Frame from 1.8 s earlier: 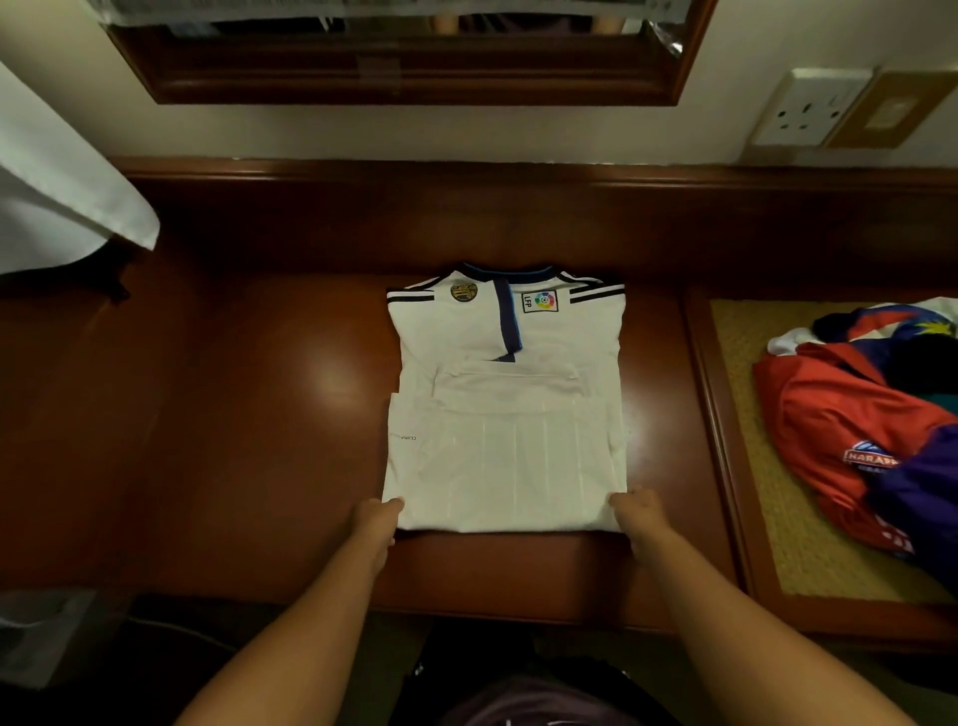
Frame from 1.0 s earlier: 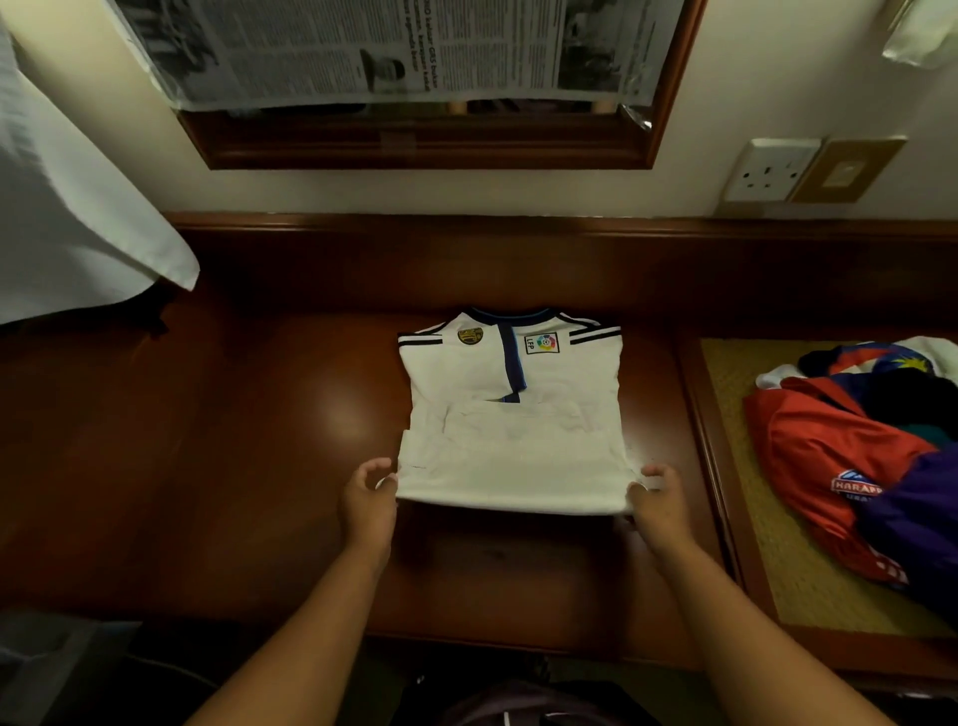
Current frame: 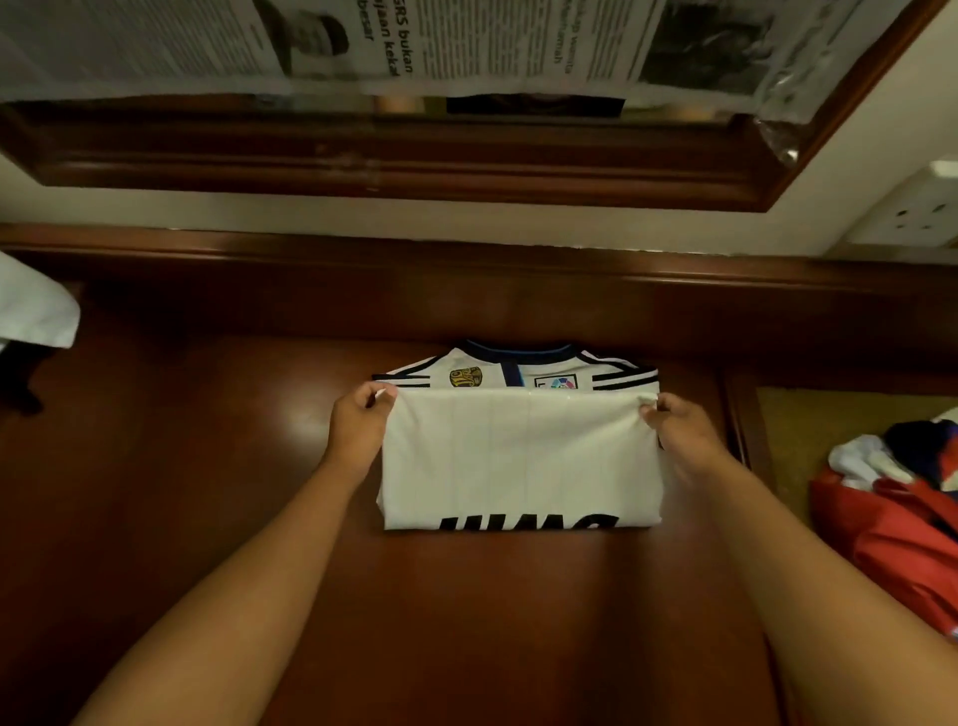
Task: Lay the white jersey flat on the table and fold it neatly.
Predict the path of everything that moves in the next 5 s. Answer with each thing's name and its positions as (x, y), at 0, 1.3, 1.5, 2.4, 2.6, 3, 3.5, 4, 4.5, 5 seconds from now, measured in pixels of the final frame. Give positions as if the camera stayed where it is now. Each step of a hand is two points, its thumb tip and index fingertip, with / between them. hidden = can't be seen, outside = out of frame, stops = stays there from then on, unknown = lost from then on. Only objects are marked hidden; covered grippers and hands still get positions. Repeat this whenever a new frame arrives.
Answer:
white football jersey: (519, 442) (518, 432) (521, 449) (509, 568) (509, 563) (508, 557) (506, 546) (509, 551) (504, 559) (498, 563)
left hand: (390, 390)/(398, 392) (471, 462)/(458, 425) (468, 495)/(456, 452) (437, 558)/(434, 514) (445, 523)/(449, 479) (461, 492)/(461, 479) (466, 553)/(460, 510) (436, 558)/(416, 514) (570, 573)/(575, 540) (602, 540)/(588, 532)
right hand: (641, 406)/(631, 406) (578, 455)/(590, 420) (581, 487)/(594, 447) (592, 548)/(596, 501) (584, 520)/(581, 478) (577, 501)/(570, 503) (545, 552)/(551, 498) (637, 543)/(670, 516) (630, 560)/(631, 532) (627, 606)/(615, 555)

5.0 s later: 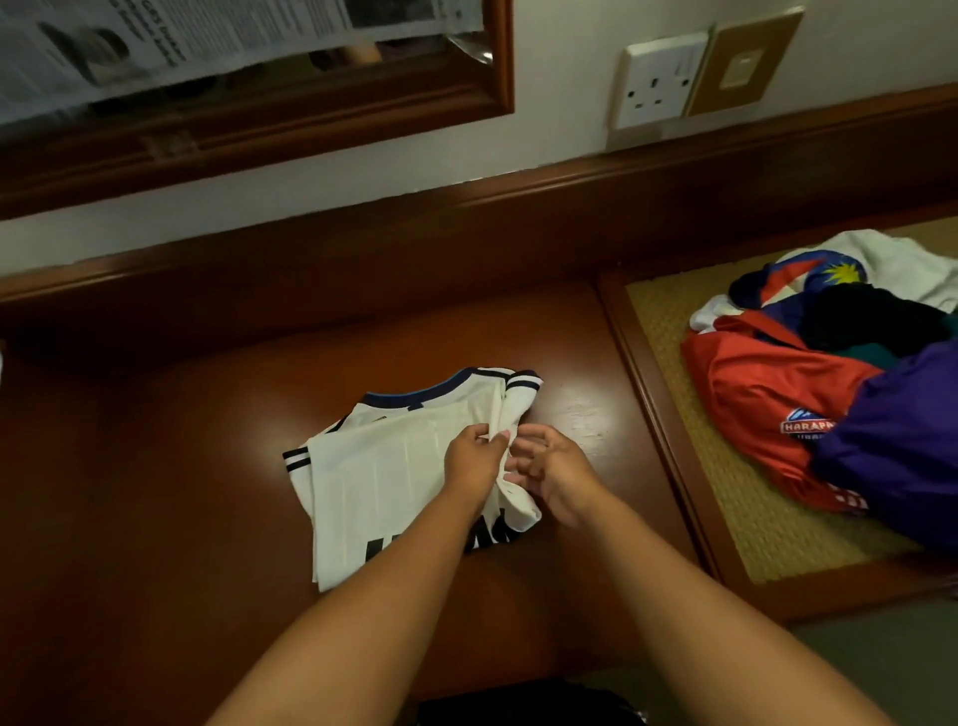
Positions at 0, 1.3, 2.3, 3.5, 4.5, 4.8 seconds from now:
white football jersey: (416, 472) (449, 458) (455, 481) (449, 487) (452, 520) (446, 526)
left hand: (502, 430)/(496, 432) (435, 408)/(453, 401) (321, 538)/(316, 519) (332, 496)/(335, 488) (336, 606)/(333, 612) (330, 640)/(327, 639)
right hand: (529, 473)/(514, 438) (542, 467)/(529, 466) (551, 444)/(557, 439) (550, 464)/(540, 449) (570, 496)/(567, 486) (571, 484)/(556, 482)

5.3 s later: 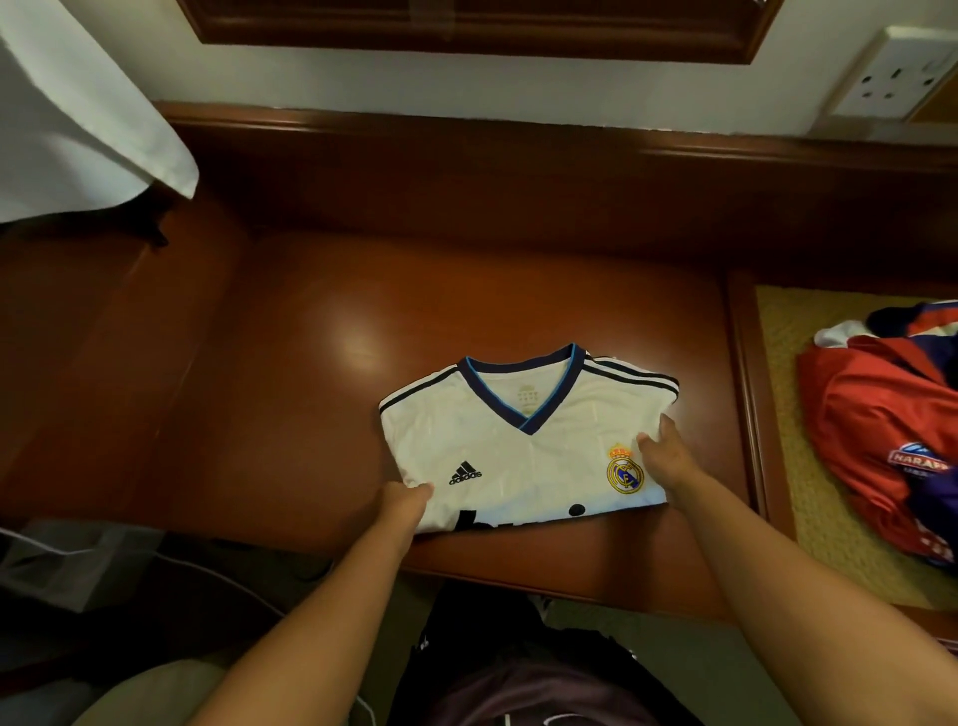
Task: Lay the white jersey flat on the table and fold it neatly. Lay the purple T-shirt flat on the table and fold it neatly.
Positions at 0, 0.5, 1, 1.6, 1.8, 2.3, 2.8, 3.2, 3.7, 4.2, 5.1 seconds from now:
white football jersey: (531, 446) (518, 451) (512, 438) (405, 338) (372, 300) (372, 335) (366, 328) (364, 318) (378, 320) (375, 317) (372, 288)
left hand: (430, 486)/(417, 491) (411, 472)/(397, 464) (382, 443)/(389, 412) (241, 291)/(253, 263) (206, 261)/(216, 233) (251, 339)/(238, 306) (264, 336)/(264, 302) (263, 329)/(263, 296) (275, 329)/(274, 295) (282, 333)/(272, 296) (494, 413)/(489, 372)
right hand: (639, 436)/(647, 419) (621, 449)/(622, 441) (629, 421)/(655, 359) (470, 298)/(482, 249) (429, 271)/(446, 221) (415, 326)/(452, 299) (369, 336)/(401, 309) (366, 325)/(398, 301) (381, 330)/(414, 307) (389, 330)/(415, 306) (576, 457)/(613, 433)

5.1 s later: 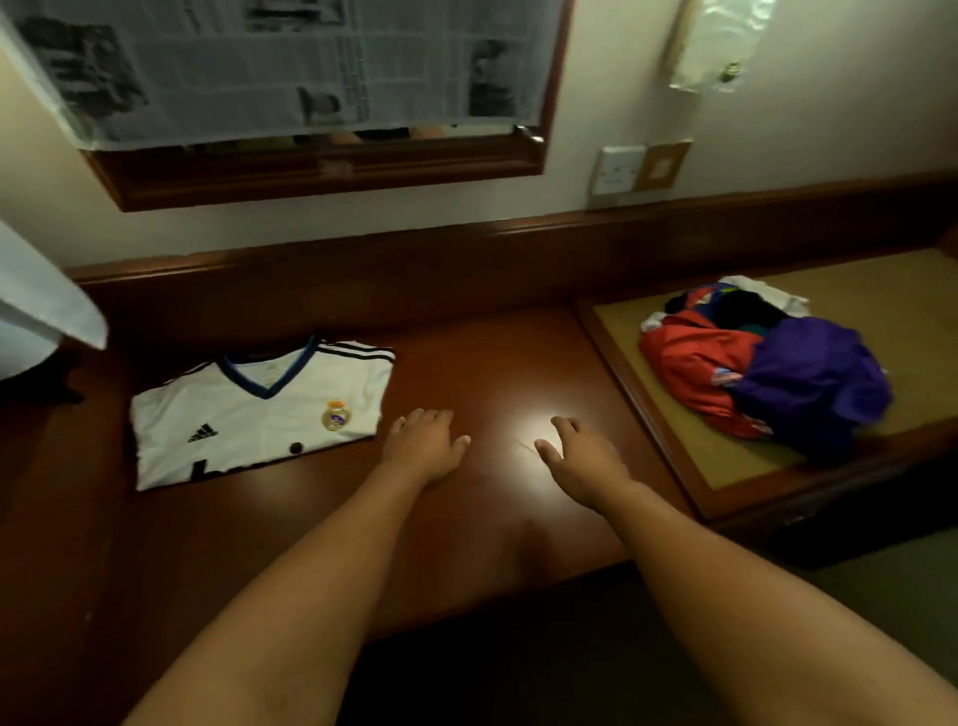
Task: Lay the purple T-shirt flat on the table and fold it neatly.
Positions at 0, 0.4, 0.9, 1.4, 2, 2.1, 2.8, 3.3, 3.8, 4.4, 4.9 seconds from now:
purple T-shirt: (811, 382) (811, 382) (811, 382) (806, 390) (896, 243) (925, 232) outside outside outside outside outside
left hand: (467, 433)/(448, 408) (643, 446)/(615, 423) (759, 364)/(729, 351) (771, 343)/(750, 338) (924, 135)/(877, 139) (906, 144)/(868, 138) outside outside outside/(938, 98) outside outside
right hand: (540, 439)/(555, 417) (731, 452)/(739, 445) (831, 354)/(838, 351) (818, 330)/(809, 331) outside outside outside outside outside outside (942, 168)/(944, 159)

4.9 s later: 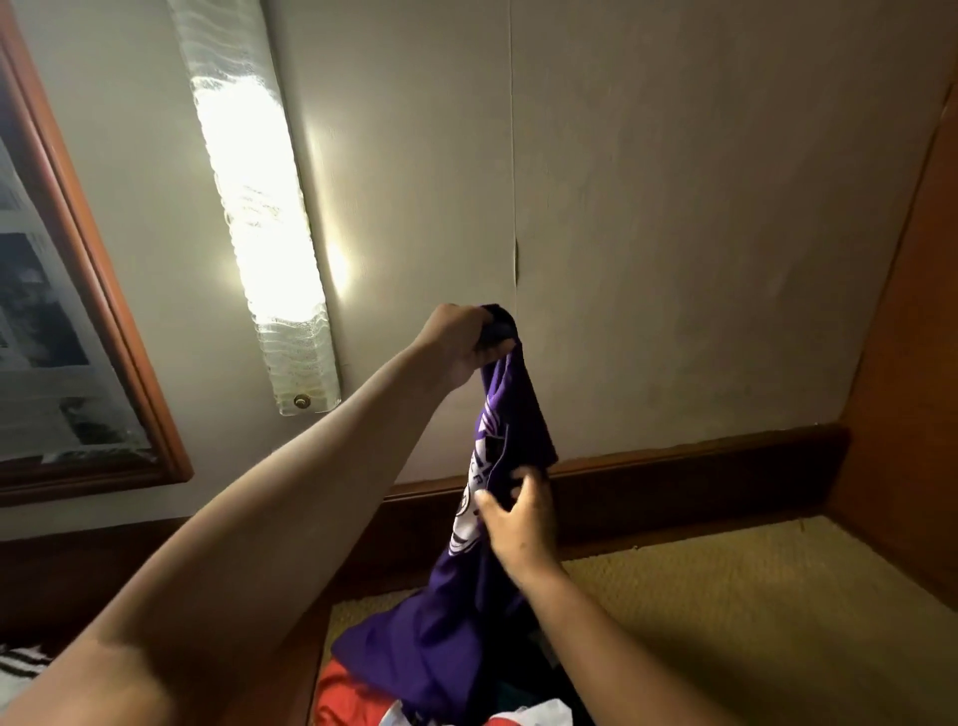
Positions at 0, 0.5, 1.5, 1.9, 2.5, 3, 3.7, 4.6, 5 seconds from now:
purple T-shirt: (482, 539) (470, 490) (266, 460) outside hidden hidden hidden hidden outside
left hand: (489, 328)/(497, 329) (337, 268)/(353, 261) outside outside outside outside outside outside outside
right hand: (475, 496)/(504, 480) (575, 351)/(563, 355) (505, 190)/(503, 209) outside/(2, 504) outside outside outside outside outside

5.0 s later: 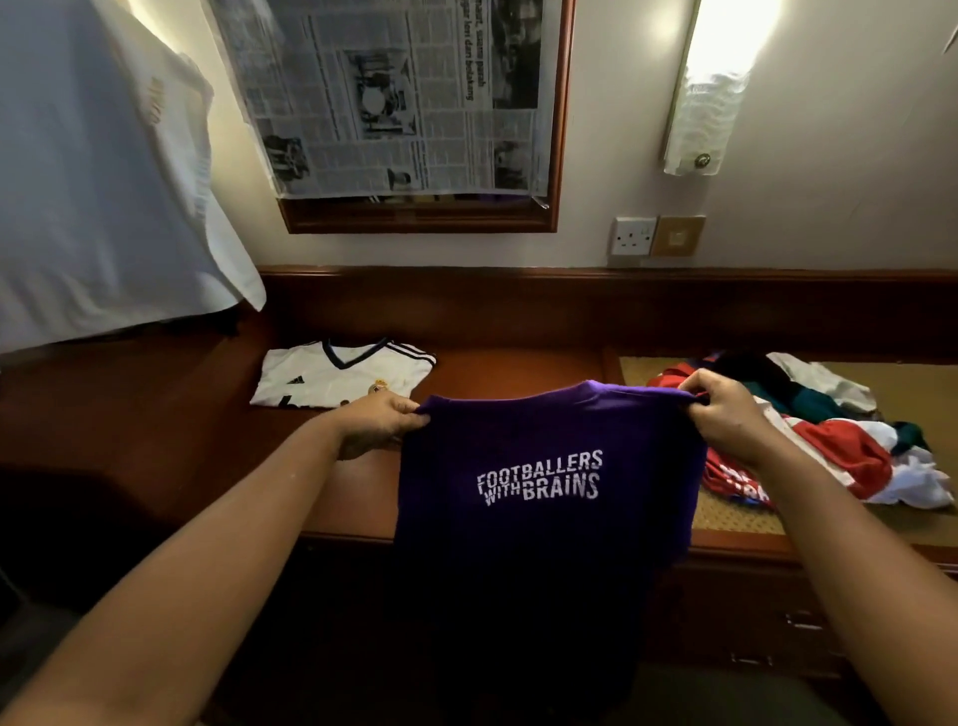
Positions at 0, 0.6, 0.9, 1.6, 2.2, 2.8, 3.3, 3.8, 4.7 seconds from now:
purple T-shirt: (539, 531) (512, 482) (498, 486) (509, 438) (508, 418) (505, 443) (508, 439) (521, 435) (538, 433)
left hand: (429, 420)/(438, 432) (407, 430)/(413, 418) (377, 429)/(382, 431) (416, 350)/(414, 357) (432, 325)/(427, 331) (465, 419)/(456, 400) (492, 407)/(484, 389) (557, 385)/(557, 366) (601, 366)/(604, 363)
right hand: (688, 413)/(677, 406) (608, 414)/(608, 428) (634, 416)/(619, 406) (622, 358)/(618, 360) (597, 329)/(600, 335) (554, 418)/(566, 403) (603, 409)/(621, 399) (650, 346)/(647, 348) (633, 396)/(632, 398)

